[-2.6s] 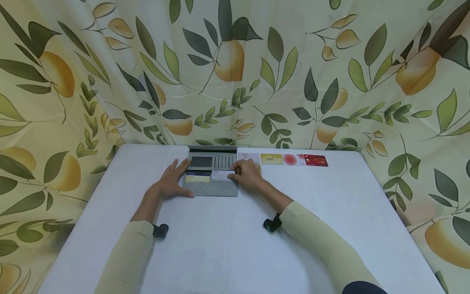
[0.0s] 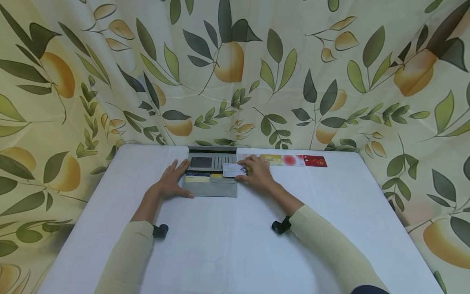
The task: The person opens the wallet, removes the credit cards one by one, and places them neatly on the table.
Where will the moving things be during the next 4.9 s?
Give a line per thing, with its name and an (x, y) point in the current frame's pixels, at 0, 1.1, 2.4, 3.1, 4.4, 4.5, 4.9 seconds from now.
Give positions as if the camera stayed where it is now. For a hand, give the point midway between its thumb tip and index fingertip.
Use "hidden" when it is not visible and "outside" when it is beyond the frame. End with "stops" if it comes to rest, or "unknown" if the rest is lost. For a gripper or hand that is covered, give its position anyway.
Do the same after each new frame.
silver-white card: (234, 171) (250, 170) (264, 170) (271, 171) stops
right hand: (245, 170) (261, 169) (274, 170) (281, 170) stops

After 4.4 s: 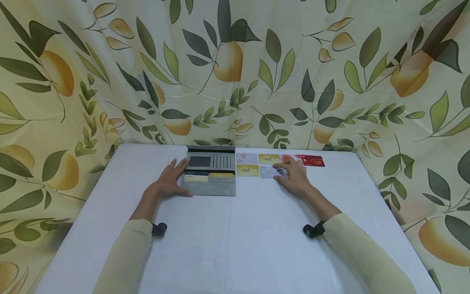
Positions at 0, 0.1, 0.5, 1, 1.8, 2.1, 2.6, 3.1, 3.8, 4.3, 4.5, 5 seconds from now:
right hand: (282, 171) (282, 171) (282, 171) (282, 171) (274, 171) (266, 171) (258, 171) (246, 171) (237, 174) stops

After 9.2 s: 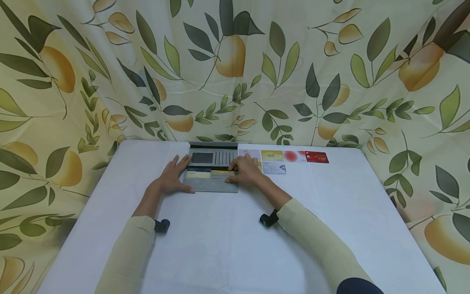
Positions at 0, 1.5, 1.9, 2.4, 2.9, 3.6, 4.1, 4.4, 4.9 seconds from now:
gold card: (222, 172) (222, 171) (222, 170) (223, 168) (224, 165) (225, 163) (226, 164) (229, 163) (236, 163)
right hand: (236, 177) (235, 175) (236, 170) (237, 165) (236, 161) (234, 165) (237, 163) (239, 162) (246, 162)

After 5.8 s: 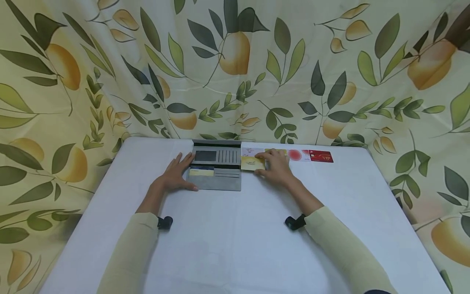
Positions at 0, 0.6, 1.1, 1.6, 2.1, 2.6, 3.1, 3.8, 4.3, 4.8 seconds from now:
gold card: (253, 163) (263, 164) (272, 165) (281, 165) (290, 166) (296, 167) (300, 168) stops
right hand: (264, 164) (274, 164) (282, 165) (292, 164) (300, 165) (307, 166) (311, 168) stops

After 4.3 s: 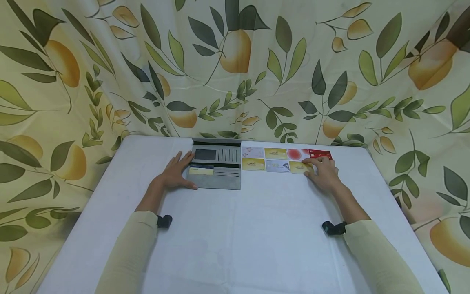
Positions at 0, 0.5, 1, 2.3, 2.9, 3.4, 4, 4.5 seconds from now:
right hand: (312, 167) (312, 167) (311, 166) (280, 166) (263, 167) (253, 167) (244, 169) (238, 169)

